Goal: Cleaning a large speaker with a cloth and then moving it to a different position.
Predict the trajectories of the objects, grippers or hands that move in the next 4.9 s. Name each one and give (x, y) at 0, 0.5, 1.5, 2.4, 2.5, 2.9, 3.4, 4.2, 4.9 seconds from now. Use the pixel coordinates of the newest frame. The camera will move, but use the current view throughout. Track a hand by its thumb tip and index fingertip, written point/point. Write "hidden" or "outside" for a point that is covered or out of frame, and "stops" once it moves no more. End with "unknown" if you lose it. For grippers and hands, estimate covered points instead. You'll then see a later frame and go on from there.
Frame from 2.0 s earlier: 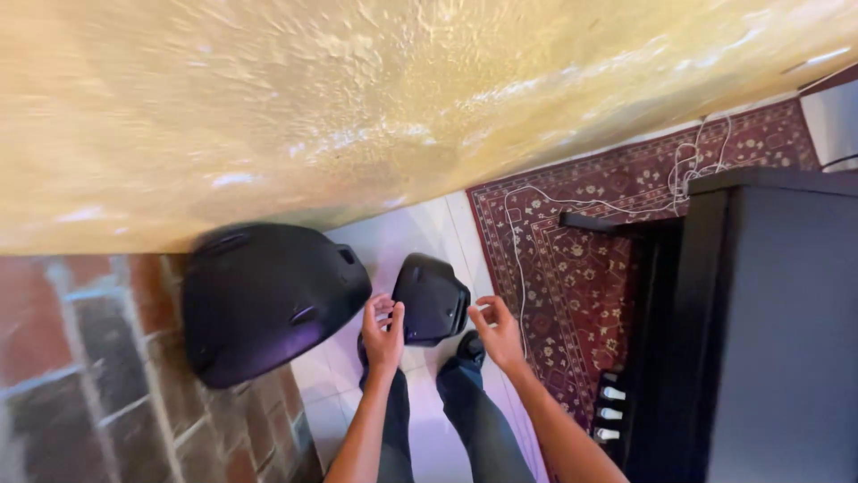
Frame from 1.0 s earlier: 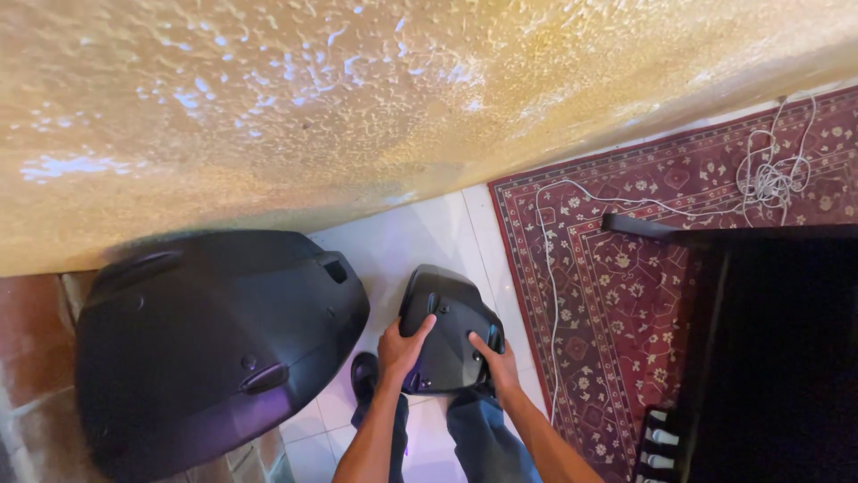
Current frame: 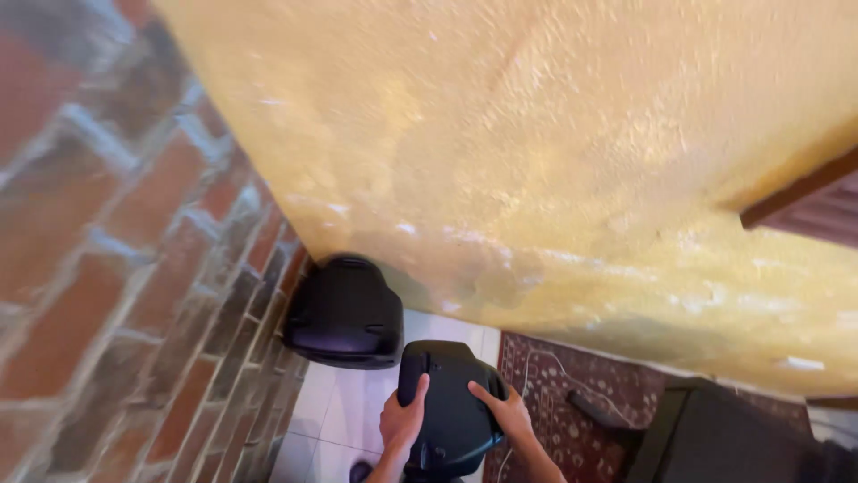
small black speaker: (449, 407) (458, 430) outside outside outside outside outside outside (256, 398)
left hand: (425, 374)/(413, 389) (415, 406)/(405, 427) outside outside outside outside outside outside outside
right hand: (475, 382)/(490, 376) (474, 392)/(492, 386) outside outside outside outside outside outside outside

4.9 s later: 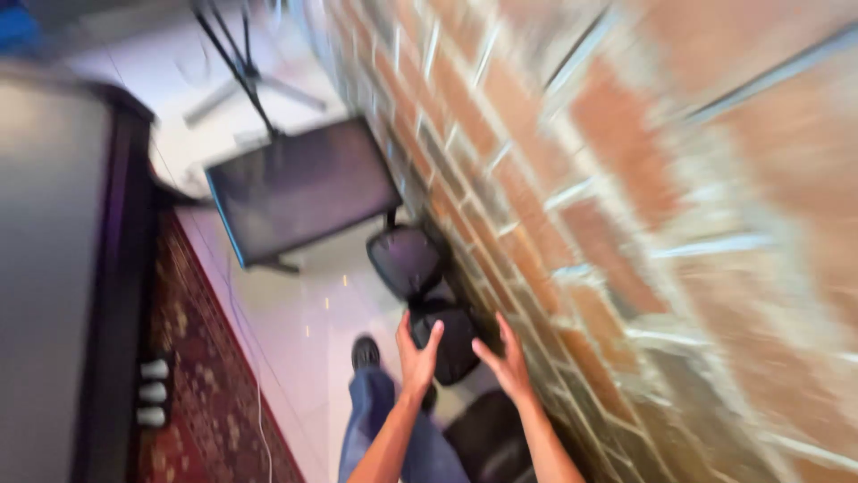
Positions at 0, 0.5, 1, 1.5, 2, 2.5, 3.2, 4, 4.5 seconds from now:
large black speaker: (493, 437) (493, 437) (493, 437) (493, 437) (493, 437) (493, 437) outside outside outside
left hand: (437, 322)/(404, 309) (553, 411)/(532, 348) outside outside outside outside outside outside outside
right hand: (476, 344)/(500, 312) outside/(631, 470) outside outside outside outside outside outside outside

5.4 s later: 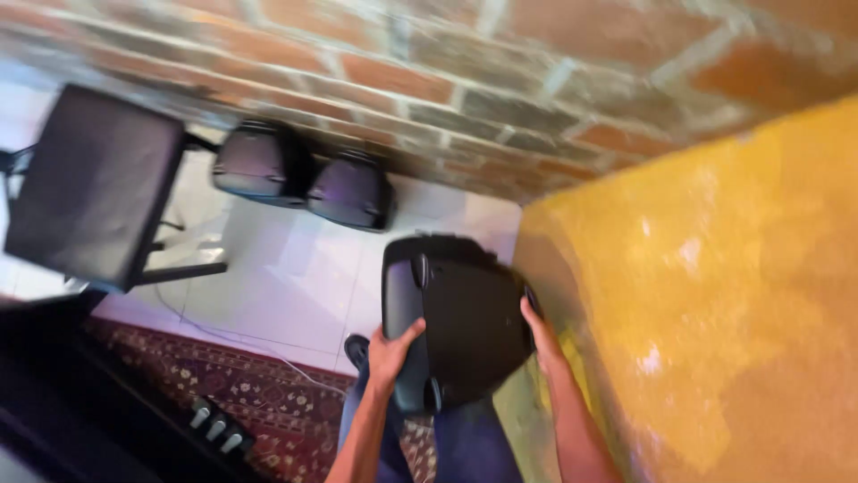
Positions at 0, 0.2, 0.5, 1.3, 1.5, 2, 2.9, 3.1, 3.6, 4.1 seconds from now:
large black speaker: (456, 323) (415, 281) (274, 270) (201, 456) (193, 444) (180, 407) (186, 400) (197, 398) (177, 400) (178, 474)
left hand: (420, 330)/(404, 327) (394, 293)/(378, 298) (281, 297)/(278, 308) (228, 472)/(234, 475) (219, 460)/(223, 462) (202, 427)/(207, 429) (193, 430)/(197, 431) (205, 430)/(201, 433) (175, 440)/(174, 444) outside
right hand: (525, 302)/(526, 294) (492, 246)/(489, 246) (358, 204)/(365, 211) (248, 330)/(259, 330) (244, 323)/(253, 325) (225, 300)/(232, 301) (215, 308)/(226, 304) (228, 311)/(234, 305) (209, 314)/(220, 312) (206, 367)/(202, 344)

